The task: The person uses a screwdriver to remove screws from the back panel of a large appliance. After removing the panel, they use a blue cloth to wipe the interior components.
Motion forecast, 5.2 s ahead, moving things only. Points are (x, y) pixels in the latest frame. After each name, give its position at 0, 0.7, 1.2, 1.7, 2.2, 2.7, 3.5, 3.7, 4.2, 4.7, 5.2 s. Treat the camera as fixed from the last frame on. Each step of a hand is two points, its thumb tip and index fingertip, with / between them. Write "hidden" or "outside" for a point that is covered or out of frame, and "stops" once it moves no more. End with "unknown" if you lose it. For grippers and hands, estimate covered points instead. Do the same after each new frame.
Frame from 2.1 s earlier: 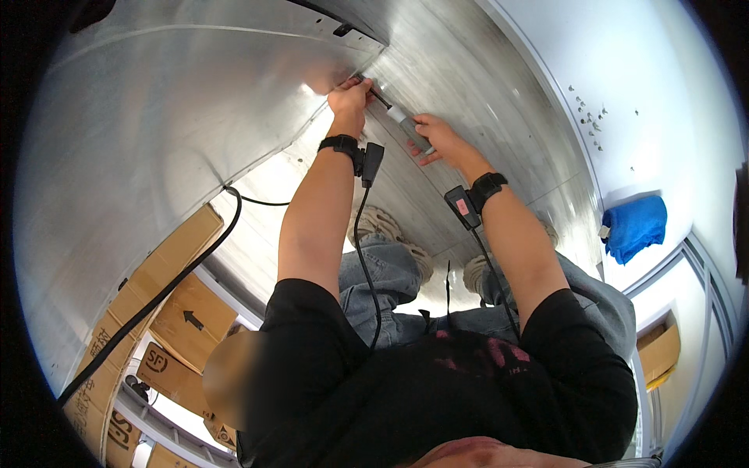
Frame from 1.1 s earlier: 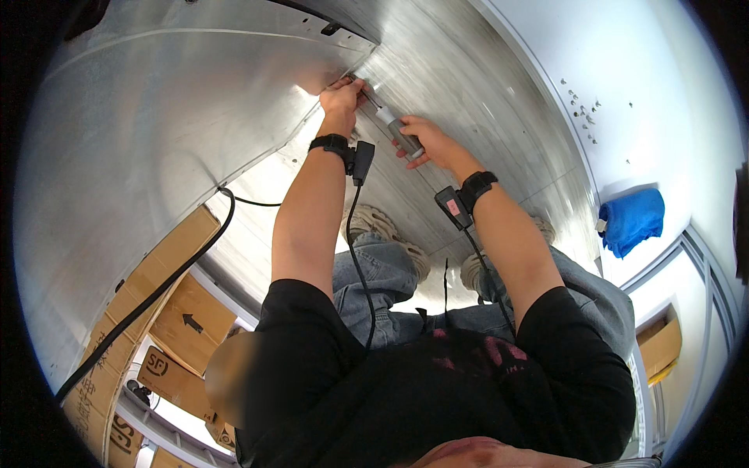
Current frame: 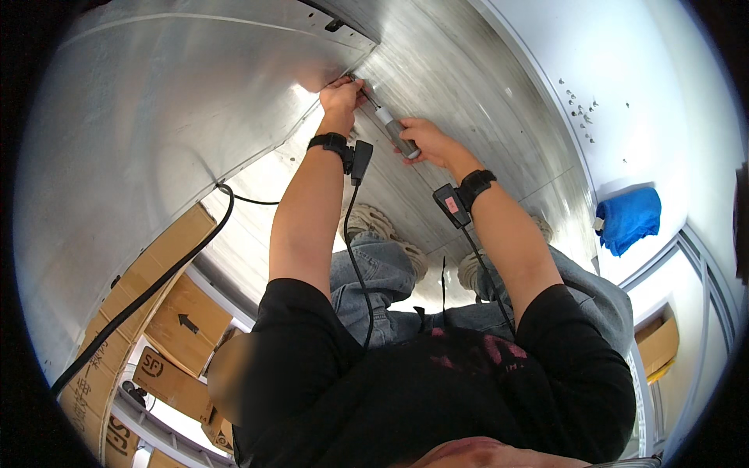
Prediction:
gray-handled screwdriver: (389, 122) (393, 121) (438, 111) (487, 132) (483, 134) (394, 136) (368, 150) (353, 155) (349, 149) stops
black power cord with plug: (214, 234) (214, 234) (214, 234) (214, 234) (214, 234) (214, 234) (235, 244) stops
left hand: (360, 80)/(354, 79) (361, 80)/(357, 78) (402, 51)/(409, 53) (548, 72)/(550, 65) (538, 71)/(543, 55) (344, 110)/(341, 106) (350, 170)/(350, 159) (326, 151)/(329, 143) (327, 121)/(327, 115) stops
right hand: (394, 136)/(391, 132) (394, 147)/(400, 127) (441, 137)/(442, 118) (482, 152)/(485, 137) (478, 150)/(479, 135) (403, 160)/(398, 148) (377, 172)/(376, 161) (361, 177)/(361, 165) (355, 172)/(356, 159) (357, 165)/(354, 163) (360, 164)/(358, 156)

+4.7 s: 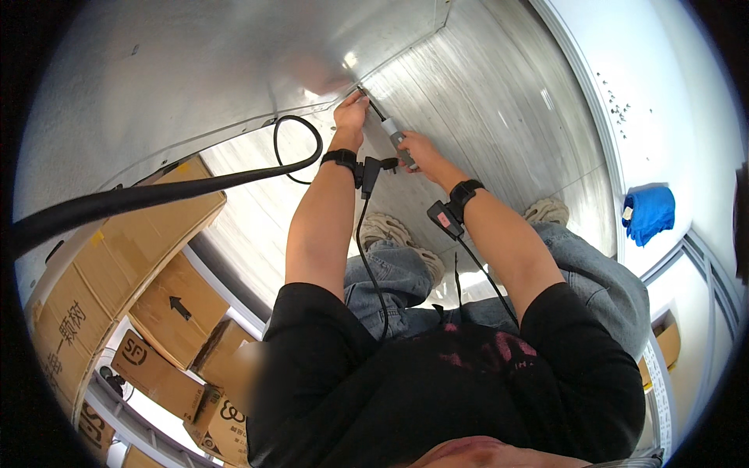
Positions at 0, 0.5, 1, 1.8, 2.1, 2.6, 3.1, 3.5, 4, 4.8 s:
left hand: (367, 98)/(366, 91) (369, 95)/(364, 90) (379, 106)/(368, 100) (384, 109)/(379, 106) (382, 108)/(378, 105) (395, 118)/(384, 114) (394, 117)/(384, 112) (398, 120)/(386, 116) (393, 115)/(378, 109) (395, 119)/(379, 107)
right hand: (399, 143)/(394, 142) (402, 143)/(397, 136) (397, 146)/(401, 128) (399, 154)/(407, 129) (398, 158)/(403, 142) (395, 158)/(400, 143) (400, 156)/(404, 140) (403, 152)/(410, 132) (397, 161)/(403, 147) (399, 163)/(403, 145)

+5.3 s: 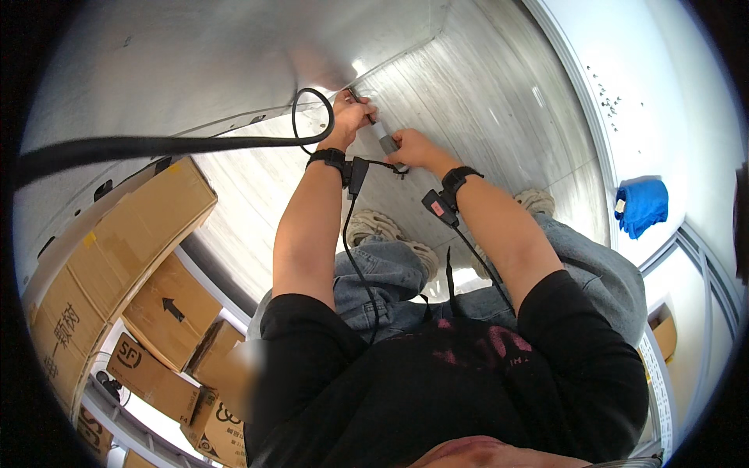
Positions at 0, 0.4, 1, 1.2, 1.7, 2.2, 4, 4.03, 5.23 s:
gray-handled screwdriver: (379, 131) (379, 129) (379, 129) (380, 131) (386, 134) (388, 135) outside outside outside
silver metal back panel with vent: (176, 70) (176, 70) (176, 70) (176, 70) (176, 70) (176, 70) (221, 4) (220, 3) outside
left hand: (373, 108)/(355, 92) (364, 101)/(348, 93) (359, 97)/(350, 94) (360, 100)/(349, 94) (357, 96)/(353, 95) (350, 94)/(354, 94) (369, 75)/(376, 70) (370, 75)/(376, 70) (423, 72)/(420, 73)
right hand: (388, 162)/(391, 149) (385, 159)/(393, 147) (385, 159)/(398, 137) (386, 160)/(397, 139) (397, 161)/(402, 140) (403, 160)/(408, 140) outside outside outside

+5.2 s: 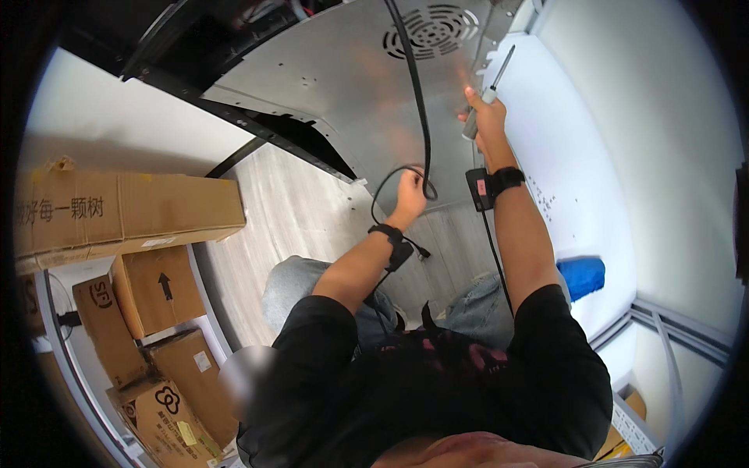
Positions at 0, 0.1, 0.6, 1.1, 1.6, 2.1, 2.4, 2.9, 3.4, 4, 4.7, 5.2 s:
gray-handled screwdriver: (488, 96) (496, 96) (537, 109) (589, 126) (608, 149) (621, 181) (621, 184) (623, 208) (626, 229) (608, 228) (583, 216) (570, 205)
silver metal back panel with vent: (380, 99) (384, 98) (449, 92) (505, 116) (537, 126) (580, 139) (587, 146) (587, 149) (583, 153) (568, 159) (551, 153) (541, 149)
left hand: (425, 174)/(423, 175) (423, 173)/(421, 172) (434, 170)/(430, 170) (442, 172)/(439, 172) (456, 199)/(454, 198) (482, 187)/(480, 189) (484, 157)/(485, 155) (470, 117)/(472, 114) (466, 91)/(467, 87) (462, 70)/(448, 72) (454, 69)/(439, 71) (450, 60)/(437, 63)
right hand: (467, 88)/(468, 91) (475, 88)/(476, 92) (522, 96)/(520, 101) (580, 109)/(576, 113) (620, 131)/(612, 131) (635, 169)/(628, 166) (638, 178)/(630, 171) (637, 193)/(631, 189) (637, 213)/(634, 215) (609, 207)/(612, 212) (582, 197)/(585, 202) (568, 188)/(571, 192)

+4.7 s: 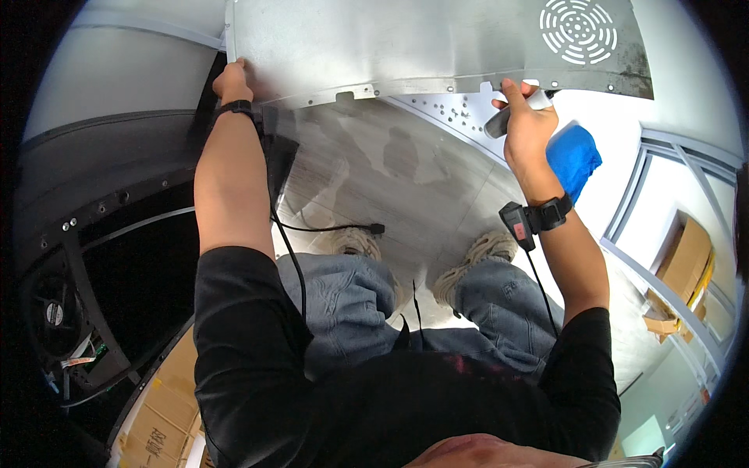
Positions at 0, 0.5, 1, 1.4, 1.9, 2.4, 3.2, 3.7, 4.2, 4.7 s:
gray-handled screwdriver: (524, 108) (496, 102) (490, 104) (485, 106) (478, 115) (477, 116) (501, 151) (503, 174) (506, 170) (512, 152)
silver metal back panel with vent: (427, 41) (413, 43) (411, 51) (414, 51) (406, 48) (400, 43) (394, 34) stops
left hand: (244, 58)/(236, 72) (234, 53)/(230, 65) (238, 49)/(231, 64) (242, 51)/(236, 62) (293, 23)/(295, 22) (367, 68)/(363, 69) (452, 113)/(451, 108) (469, 129)/(469, 126) (463, 126)/(463, 123) (460, 123)/(463, 117)
right hand: (507, 82)/(515, 86) (478, 80)/(486, 84) (475, 83)/(483, 88) (472, 84)/(480, 90) (466, 93)/(473, 96) (465, 96)/(471, 92) (482, 140)/(485, 135) (486, 163)/(486, 161) (489, 162)/(491, 159) (496, 158)/(512, 148)

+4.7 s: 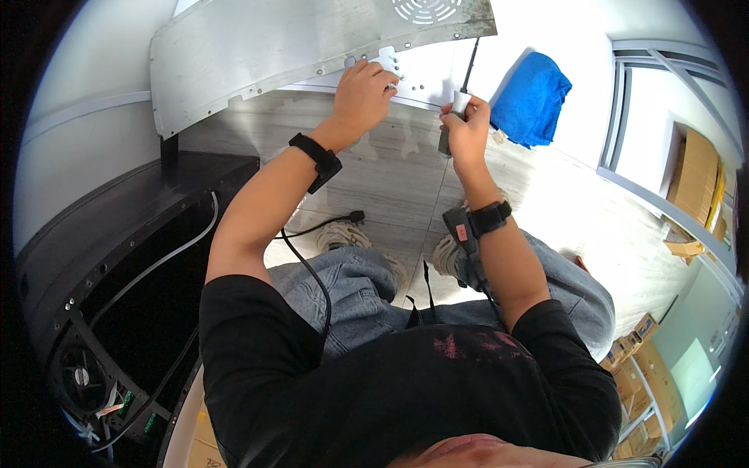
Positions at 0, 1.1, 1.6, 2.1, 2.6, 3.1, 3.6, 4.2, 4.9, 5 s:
gray-handled screwdriver: (460, 103) (449, 72) (445, 79) stops
blue cloth: (531, 99) (531, 99) (535, 94) (589, 114) outside (157, 265) (193, 389) (168, 380) (130, 310) (121, 294)
left hand: (393, 90)/(395, 83) (430, 95)/(441, 76) (512, 124)/(507, 87) (571, 114)/(563, 87) (432, 15)/outside (169, 269)/(153, 232) (178, 390)/(163, 395) (179, 384)/(165, 388) (173, 383)/(166, 386) (173, 383)/(166, 386)
right hand: (445, 114)/(461, 98) (451, 84)/(468, 72) (524, 103)/(556, 111) (586, 128)/(618, 116) (464, 45)/outside (203, 271)/(110, 212) (221, 374)/(169, 391) (186, 365)/(156, 383) (147, 295)/(107, 305) (138, 284)/(98, 288)

